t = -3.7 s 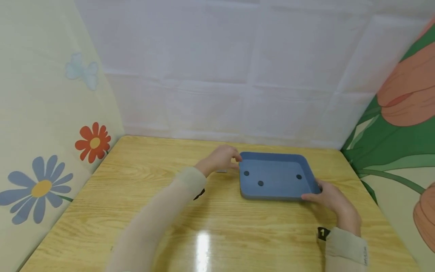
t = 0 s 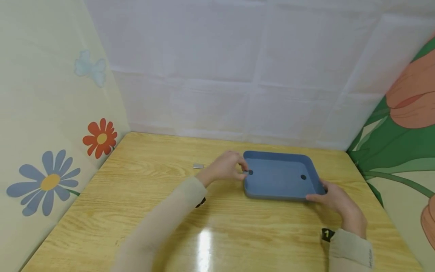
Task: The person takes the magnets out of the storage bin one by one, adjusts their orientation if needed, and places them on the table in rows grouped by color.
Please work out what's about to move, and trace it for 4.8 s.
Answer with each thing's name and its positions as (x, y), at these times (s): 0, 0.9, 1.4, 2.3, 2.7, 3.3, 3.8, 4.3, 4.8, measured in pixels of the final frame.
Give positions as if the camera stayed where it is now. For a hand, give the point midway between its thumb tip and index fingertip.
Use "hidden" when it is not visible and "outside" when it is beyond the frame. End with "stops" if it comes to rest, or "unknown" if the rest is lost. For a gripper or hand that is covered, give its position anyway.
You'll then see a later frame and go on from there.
black round magnet: (246, 172) (230, 179) (227, 183) stops
left hand: (240, 174) (224, 182) (221, 187) (229, 178) (239, 173) (246, 171) (245, 173) (245, 173) (248, 176)

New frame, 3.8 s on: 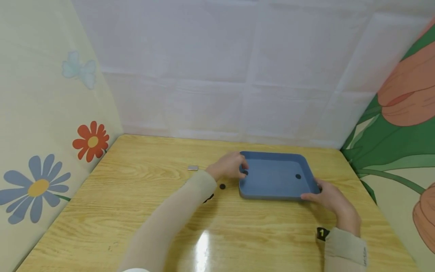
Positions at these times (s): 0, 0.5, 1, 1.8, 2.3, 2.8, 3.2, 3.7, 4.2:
black round magnet: (246, 172) (246, 172) (249, 175) (253, 172) (255, 169) (254, 169) (247, 168) (236, 169) (224, 171)
left hand: (240, 174) (240, 173) (243, 176) (247, 174) (249, 171) (248, 170) (241, 170) (230, 172) (218, 173)

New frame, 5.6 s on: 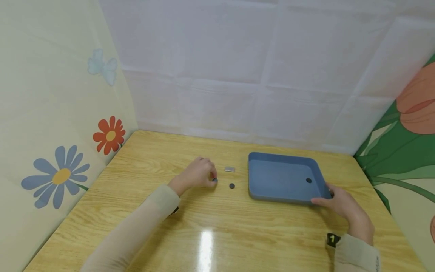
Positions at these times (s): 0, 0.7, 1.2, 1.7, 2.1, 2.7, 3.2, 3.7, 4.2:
left hand: (208, 182) (206, 184) (215, 177) (226, 174) (241, 171) (265, 171) (280, 170) (292, 171) (299, 171)

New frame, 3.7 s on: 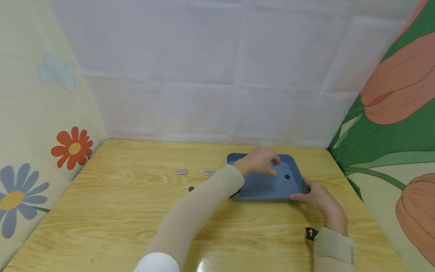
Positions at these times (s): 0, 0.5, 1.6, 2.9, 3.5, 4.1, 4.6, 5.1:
black round magnet: (287, 177) (287, 177) (287, 176) (288, 175) (289, 164) (275, 156) (258, 154) (236, 155)
left hand: (271, 169) (277, 169) (280, 175) (282, 176) (283, 166) (270, 159) (253, 156) (230, 157)

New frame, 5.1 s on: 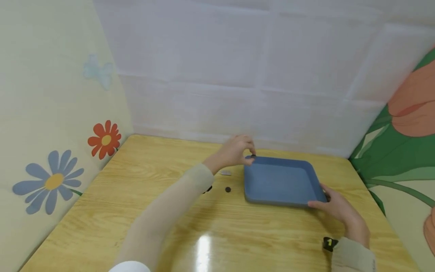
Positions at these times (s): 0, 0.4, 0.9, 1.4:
black round magnet: (253, 156) (235, 158) (217, 162) (201, 170)
left hand: (247, 158) (228, 159) (210, 163) (194, 172)

